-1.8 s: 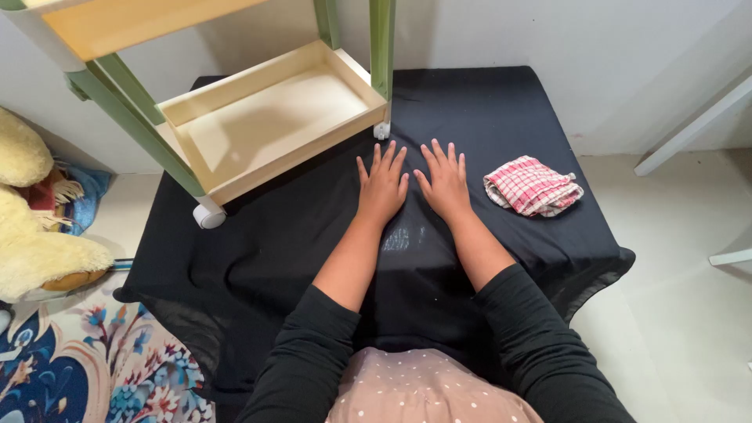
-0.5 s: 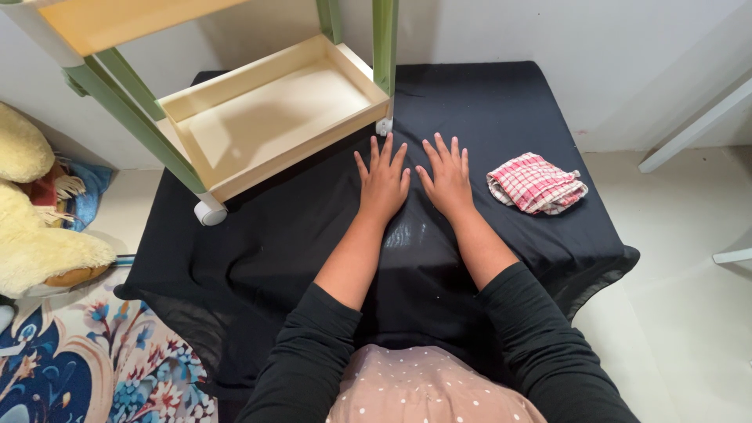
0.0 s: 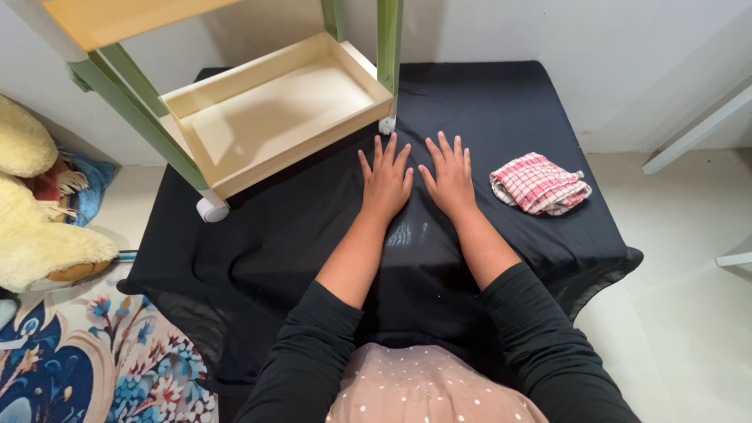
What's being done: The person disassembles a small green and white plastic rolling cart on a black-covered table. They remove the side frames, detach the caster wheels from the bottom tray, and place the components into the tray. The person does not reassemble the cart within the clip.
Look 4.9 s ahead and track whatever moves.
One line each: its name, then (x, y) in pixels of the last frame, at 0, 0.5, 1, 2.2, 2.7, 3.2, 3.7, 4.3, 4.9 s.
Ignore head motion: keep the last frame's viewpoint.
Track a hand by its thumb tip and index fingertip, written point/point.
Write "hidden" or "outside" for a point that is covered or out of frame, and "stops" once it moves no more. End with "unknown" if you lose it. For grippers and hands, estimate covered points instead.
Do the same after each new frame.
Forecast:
green and white plastic cart with upper trays: (190, 24) (190, 24) (190, 24) outside outside outside (267, 15) (290, 6) outside
wheeled cart tray with green side frames: (276, 114) (276, 114) (276, 114) (252, 115) (256, 105) (357, 99) (490, 39) (475, 23) (456, 4)
left hand: (411, 172)/(408, 146) (412, 172)/(409, 144) (324, 153)/(317, 114) (52, 18)/outside (54, 53)/outside (128, 100)/(15, 42) (301, 112)/(245, 94) (310, 115)/(275, 110) (312, 75)/(281, 78)
right hand: (420, 168)/(428, 139) (418, 171)/(427, 141) (325, 172)/(320, 128) (154, 170)/(150, 112) (167, 191)/(137, 134) (248, 211)/(197, 165) (391, 184)/(343, 148) (410, 160)/(357, 129) (428, 135)/(381, 97)

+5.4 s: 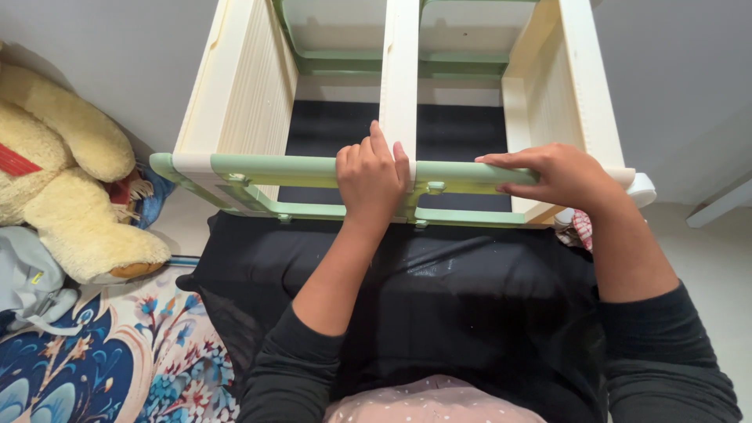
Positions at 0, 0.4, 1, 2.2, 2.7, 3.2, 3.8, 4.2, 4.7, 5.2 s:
green and white plastic cart with upper trays: (401, 76) (405, 88) (401, 82) (400, 79) (401, 91) (408, 101) stops
wheeled cart tray with green side frames: (552, 106) (555, 112) (555, 106) (550, 102) (550, 110) (551, 118) stops
left hand: (397, 144)/(372, 121) (406, 141)/(396, 123) (407, 142)/(396, 126) (397, 150)/(394, 134) (391, 200)/(357, 176) (406, 223)/(387, 214) (407, 229)/(388, 217) stops
right hand: (500, 192)/(479, 161) (513, 194)/(524, 171) (439, 200)/(449, 156) (437, 194)/(477, 169) (442, 224)/(457, 209) (409, 220)/(434, 199) (417, 218)/(439, 198) (416, 218)/(432, 196) stops

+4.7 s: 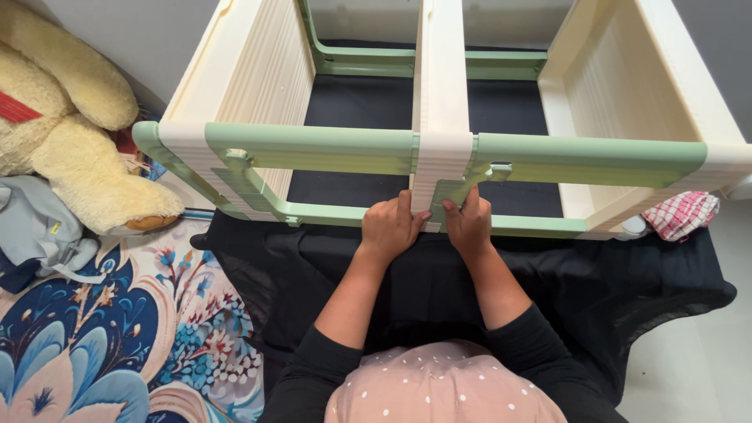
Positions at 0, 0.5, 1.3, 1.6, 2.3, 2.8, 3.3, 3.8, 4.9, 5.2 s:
green and white plastic cart with upper trays: (443, 68) (442, 68) (451, 112) (452, 106) (448, 97) (432, 80) (447, 88) (443, 85) (441, 96) (442, 112)
wheeled cart tray with green side frames: (611, 94) (611, 95) (646, 162) (653, 141) (649, 143) (641, 114) (643, 127) (643, 125) (637, 135) (632, 138)
left hand: (431, 209)/(410, 195) (431, 210)/(410, 199) (472, 214)/(408, 137) (475, 240)/(481, 175) (460, 242)/(459, 169) (426, 256)/(424, 216) (430, 216)/(424, 192) (446, 172)/(420, 144) (439, 206)/(416, 135) (428, 222)/(421, 156)
right hand: (443, 198)/(458, 175) (444, 198)/(457, 178) (460, 244)/(495, 188) (466, 242)/(483, 167) (471, 242)/(486, 174) (452, 260)/(442, 230) (481, 247)/(503, 218) (499, 198)/(521, 161) (592, 217)/(648, 182) (606, 230)/(650, 203)

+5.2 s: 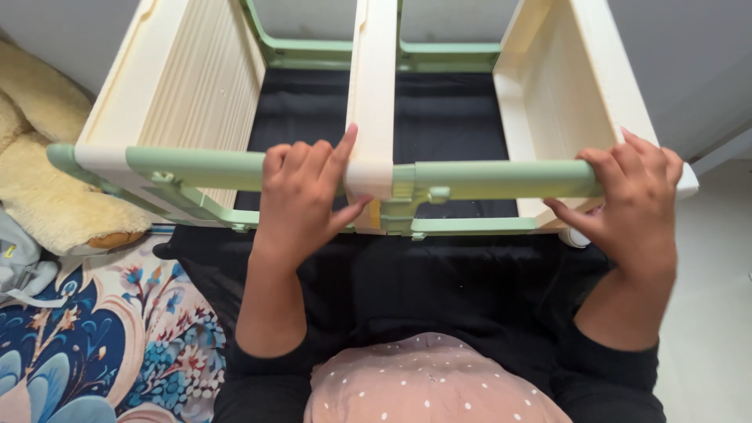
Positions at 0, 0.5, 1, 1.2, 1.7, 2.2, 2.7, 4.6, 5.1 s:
green and white plastic cart with upper trays: (372, 82) (376, 110) (380, 75) (383, 75) (391, 74) (390, 90) stops
wheeled cart tray with green side frames: (558, 100) (575, 113) (600, 88) (603, 89) (607, 87) (595, 95) stops
left hand: (369, 196)/(352, 127) (369, 226)/(357, 190) (360, 205)/(345, 177) (360, 201)/(353, 175) (366, 211)/(369, 191) (373, 252)/(366, 251) (369, 273)/(365, 266) (159, 276)/(158, 277) (315, 187)/(302, 172)
right hand: (549, 197)/(585, 166) (561, 232)/(587, 218) (522, 223)/(528, 224) (518, 217)/(524, 217) (512, 211)/(512, 203) (492, 252)/(497, 251) (496, 271)/(498, 263) unknown

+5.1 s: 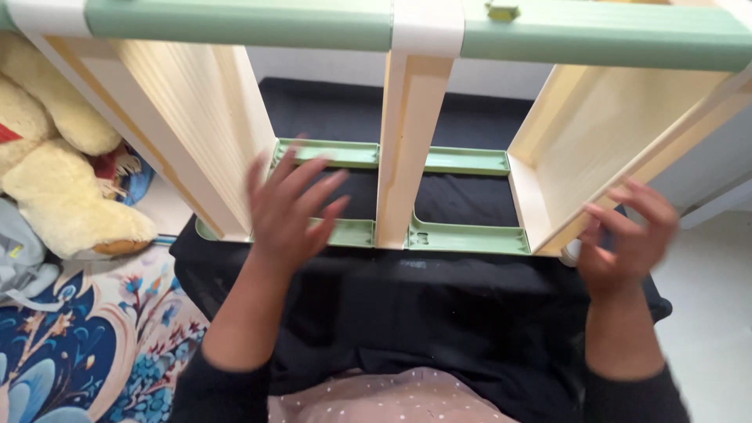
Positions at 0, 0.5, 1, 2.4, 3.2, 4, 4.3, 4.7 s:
green and white plastic cart with upper trays: (411, 118) (415, 123) (417, 161) (400, 81) (402, 99) stops
wheeled cart tray with green side frames: (611, 135) (618, 136) (626, 136) (576, 119) (563, 119) stops
left hand: (335, 197)/(326, 181) (457, 35)/(383, 33) (425, 165)/(366, 82) (381, 248)/(365, 218) (404, 230)/(383, 220) (400, 232)/(377, 225) (400, 231)/(379, 220) (388, 204)/(386, 196)
right hand: (594, 212)/(596, 210) (453, 99)/(500, 25) (459, 156)/(524, 83) (415, 246)/(440, 224) (404, 242)/(418, 224) (404, 242)/(425, 233) (405, 241)/(423, 227) (423, 207)/(427, 192)

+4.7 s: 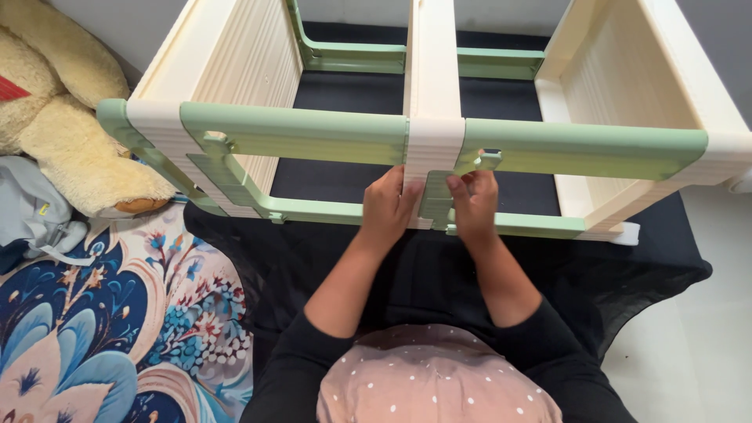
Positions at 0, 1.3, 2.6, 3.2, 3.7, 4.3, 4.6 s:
green and white plastic cart with upper trays: (432, 65) (439, 53) (321, 77) (314, 77) (311, 65) (308, 71) (308, 71)
wheeled cart tray with green side frames: (613, 94) (628, 92) (633, 103) (628, 103) (637, 101) (641, 104) (652, 130)
left hand: (418, 182)/(412, 169) (418, 183)/(417, 171) (420, 185)/(405, 168) (373, 217)/(327, 193) (381, 154)/(314, 141) (394, 181)/(360, 154) (493, 264)/(492, 239)
right hand: (452, 184)/(455, 165) (452, 191)/(450, 171) (468, 203)/(474, 181) (661, 186)/(720, 145) (656, 161)/(710, 118) (629, 192)/(685, 145) (680, 185)/(739, 160)

